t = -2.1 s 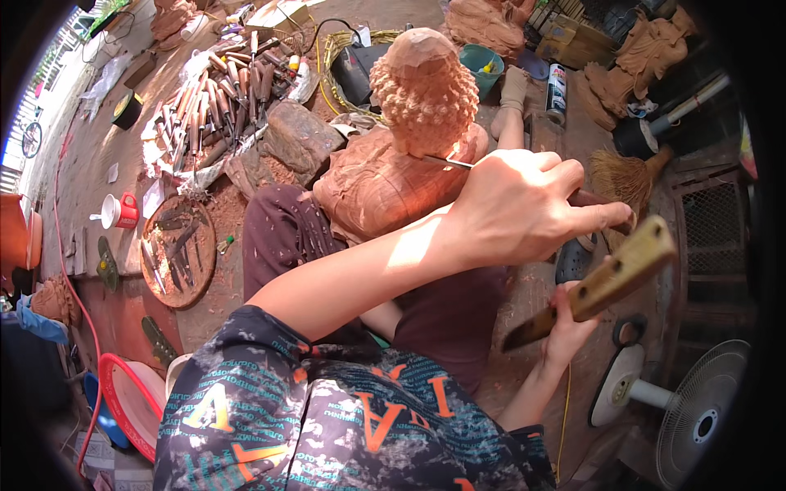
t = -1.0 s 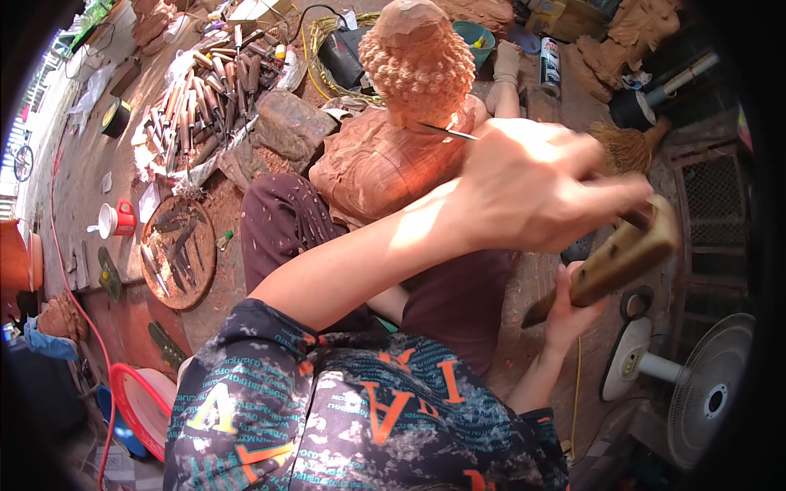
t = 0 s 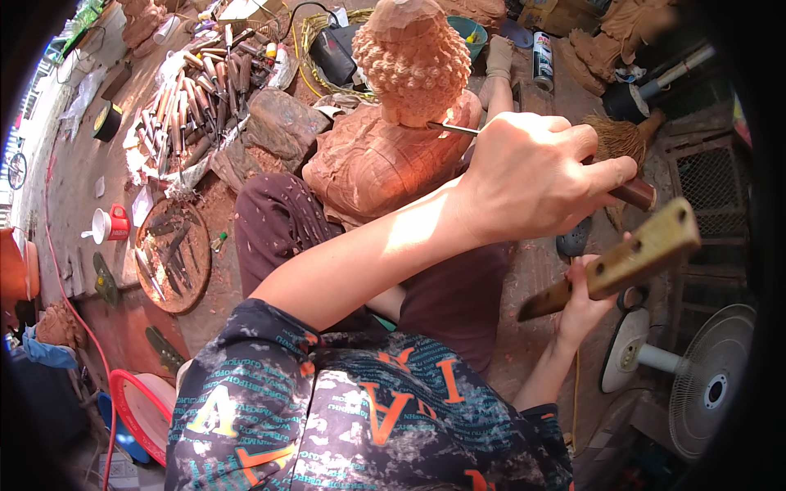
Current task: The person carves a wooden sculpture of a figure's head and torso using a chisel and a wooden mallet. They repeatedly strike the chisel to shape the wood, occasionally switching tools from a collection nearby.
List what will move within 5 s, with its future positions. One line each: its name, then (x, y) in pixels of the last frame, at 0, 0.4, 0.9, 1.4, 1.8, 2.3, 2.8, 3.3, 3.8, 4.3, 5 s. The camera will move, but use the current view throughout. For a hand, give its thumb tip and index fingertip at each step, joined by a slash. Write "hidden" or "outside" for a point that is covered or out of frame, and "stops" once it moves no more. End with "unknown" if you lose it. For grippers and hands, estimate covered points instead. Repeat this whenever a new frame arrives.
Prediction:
wood-handled chisel: (553, 162) (558, 189) (555, 194) (558, 223) (553, 187) (539, 191) (548, 196) (549, 209) (543, 191) (527, 220) (539, 219)
flat wooden mallet with holes: (610, 270) (623, 297) (627, 314) (648, 270) (646, 298) (627, 287) (640, 307) (630, 310) (628, 297) (619, 337) (640, 373)
left hand: (597, 200)/(626, 171) (595, 242)/(629, 213) (589, 250)/(628, 228) (595, 287)/(631, 265) (587, 246)/(617, 216) (578, 255)/(612, 220) (587, 274)/(598, 236) (587, 286)/(618, 243) (586, 267)/(599, 221) (561, 305)/(558, 255) (567, 307)/(563, 258)
right hand: (575, 259)/(609, 245) (586, 274)/(635, 265) (596, 272)/(620, 266) (607, 264)/(645, 246) (626, 278)/(667, 253) (582, 269)/(627, 251) (595, 276)/(642, 271) (592, 284)/(641, 273) (586, 276)/(612, 271) (563, 303)/(619, 286) (599, 319)/(660, 315)

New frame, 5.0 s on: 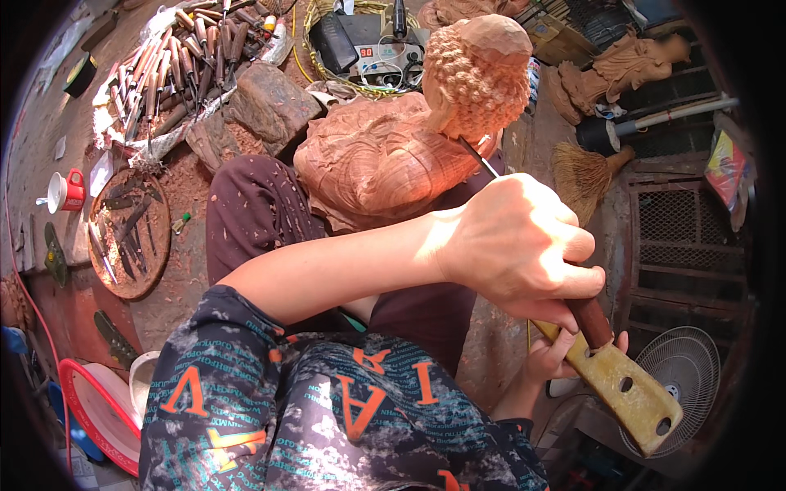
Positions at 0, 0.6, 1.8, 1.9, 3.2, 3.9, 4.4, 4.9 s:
wood-handled chisel: (540, 239) (540, 243) (531, 242) (545, 239) (535, 245) (503, 256) (489, 254) (371, 307)
flat wooden mallet with holes: (608, 374) (600, 382) (602, 387) (603, 384) (599, 373) (571, 382) (550, 401) (473, 356)
left hand: (557, 317)/(561, 276) (551, 324)/(545, 278) (561, 358)/(590, 315) (560, 357)/(592, 317) (557, 337)/(551, 307) (538, 308)/(528, 297) (519, 303)/(515, 294) (461, 317)/(411, 281)
right hand: (573, 327)/(623, 327) (565, 331)/(596, 322) (563, 326)/(600, 327) (564, 326)/(601, 327) (561, 332)/(592, 330) (535, 332)/(577, 329) (536, 316)/(568, 335) (493, 324)/(518, 313)

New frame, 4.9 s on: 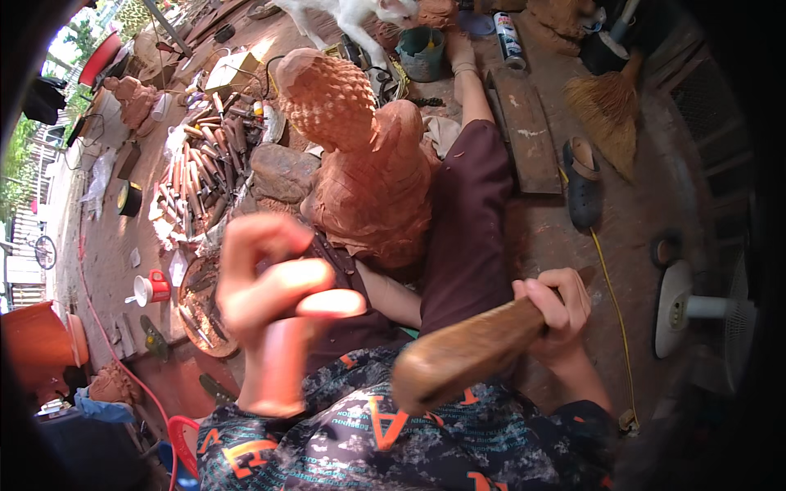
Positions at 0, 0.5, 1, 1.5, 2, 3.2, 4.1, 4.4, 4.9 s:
wood-handled chisel: (290, 307) (310, 260) (321, 257) (338, 264) (356, 263) (374, 249) (416, 250) (440, 237) (463, 228)
flat wooden mallet with holes: (491, 340) (492, 377) (492, 395) (511, 375) (508, 349) (536, 372) (517, 379) (535, 376) (537, 348)
left hand: (379, 304)/(334, 283) (337, 272)/(313, 226) (355, 262)/(345, 238) (366, 235)/(361, 223) (384, 217)/(377, 213) (400, 205)/(389, 203) (448, 363)/(415, 263) (477, 328)/(431, 250) (486, 242)/(439, 213)
right hand: (516, 300)/(522, 284) (480, 340)/(454, 366) (498, 336)/(457, 390) (535, 302)/(498, 339) (547, 289)/(529, 313) (546, 280)/(538, 297) (525, 308)/(519, 337) (526, 312)/(529, 350) (544, 273)/(550, 285)

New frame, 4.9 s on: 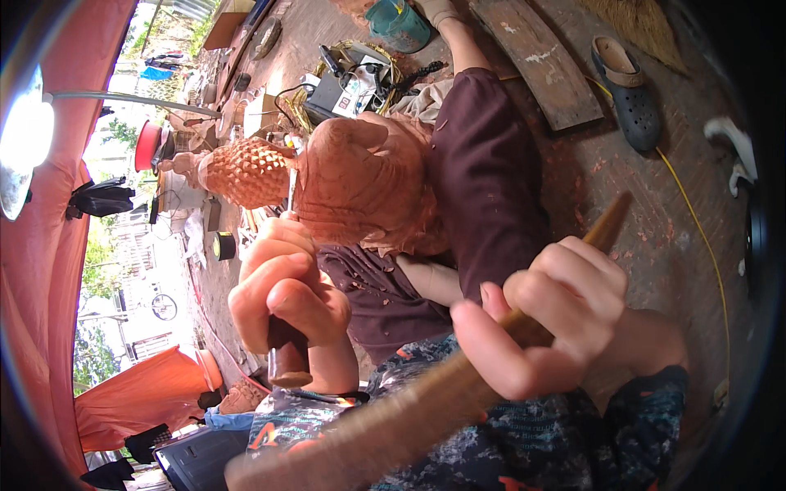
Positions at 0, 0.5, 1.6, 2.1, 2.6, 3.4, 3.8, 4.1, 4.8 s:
wood-handled chisel: (289, 280) (293, 282) (299, 294) (291, 291) (291, 289) (293, 295) (292, 296) (294, 291) (245, 351)
flat wooden mallet with holes: (454, 383) (461, 390) (438, 405) (407, 419) (400, 410) (424, 410) (417, 386) (424, 373) (412, 198)
left hand: (279, 299)/(289, 263) (301, 334)/(296, 280) (351, 345)/(333, 318) (341, 344)/(327, 313) (330, 314)/(321, 309) (340, 337)/(327, 316) (339, 327)/(327, 309) (347, 320)/(330, 298) (250, 363)/(265, 330)
right hand: (509, 271)/(471, 305) (501, 289)/(469, 328) (462, 346)/(439, 360) (452, 353)/(393, 396) (452, 331)/(381, 367) (492, 332)/(423, 373) (490, 320)/(417, 368) (514, 305)/(444, 340) (465, 261)/(450, 208)

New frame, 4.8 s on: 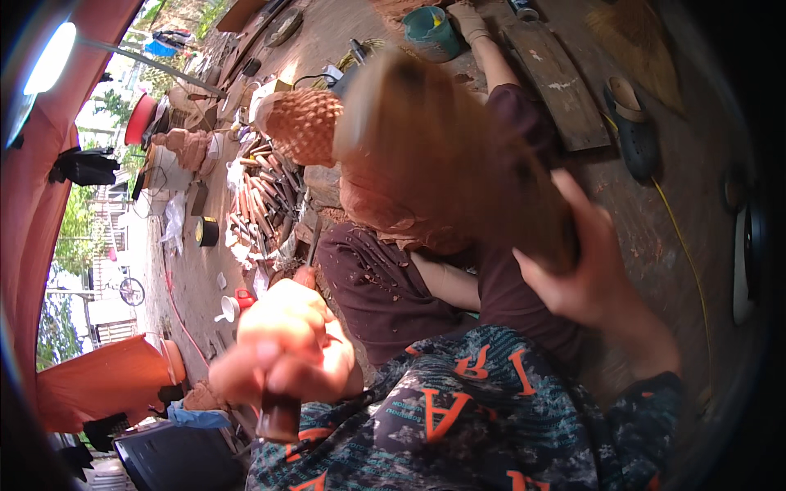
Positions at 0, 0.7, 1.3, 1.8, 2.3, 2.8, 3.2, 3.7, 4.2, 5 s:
wood-handled chisel: (295, 322) (326, 219) (317, 300) (327, 299) (319, 292) (318, 291) (330, 292) (333, 288) (332, 291) (362, 269)
flat wooden mallet with holes: (485, 178) (435, 120) (435, 387) (493, 430) (491, 420) (477, 398) (481, 399) (501, 367) (517, 392) (530, 361)
left hand: (308, 336)/(317, 299) (364, 224)/(336, 180) (368, 402)/(363, 311) (369, 390)/(365, 316) (358, 396)/(357, 331) (347, 385)/(345, 323) (361, 354)/(364, 307) (359, 329)/(361, 287) (340, 378)/(344, 312) (379, 278)/(369, 241)
right hand: (523, 243)/(524, 189) (418, 170)/(406, 129) (490, 367)/(507, 325) (503, 374)/(489, 386) (490, 365)/(477, 395) (510, 326)/(476, 354) (522, 327)/(479, 366) (553, 301)/(530, 334) (543, 320)/(537, 326) (555, 284)/(555, 279)

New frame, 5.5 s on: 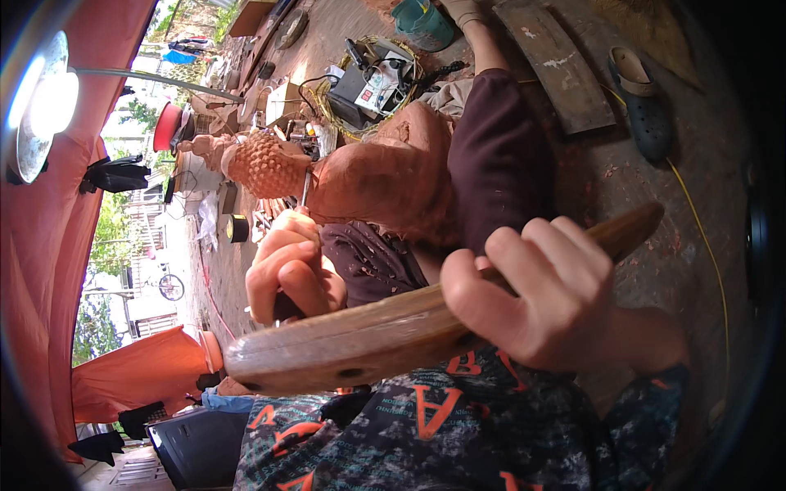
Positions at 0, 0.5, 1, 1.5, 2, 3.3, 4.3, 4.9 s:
wood-handled chisel: (295, 255) (272, 278) (282, 271) (197, 255) (400, 133) (349, 95) (373, 119) (232, 130)
flat wooden mallet with holes: (442, 319) (441, 388) (450, 384) (492, 261) (548, 216) (585, 72) (593, 83) (569, 80)
left hand: (290, 278)/(293, 259) (254, 332)/(275, 289) (276, 299)/(294, 267) (183, 248)/(223, 210) (472, 134)/(470, 63) (412, 48)/(353, 5) (448, 97)/(392, 23) (194, 118)/(170, 97)
right hand: (492, 273)/(463, 280) (467, 337)/(457, 320) (477, 299)/(464, 290) (493, 303)/(502, 261) (525, 274)/(534, 241) (555, 93)/(560, 14) (564, 90)/(567, 11) (532, 150)/(533, 63)

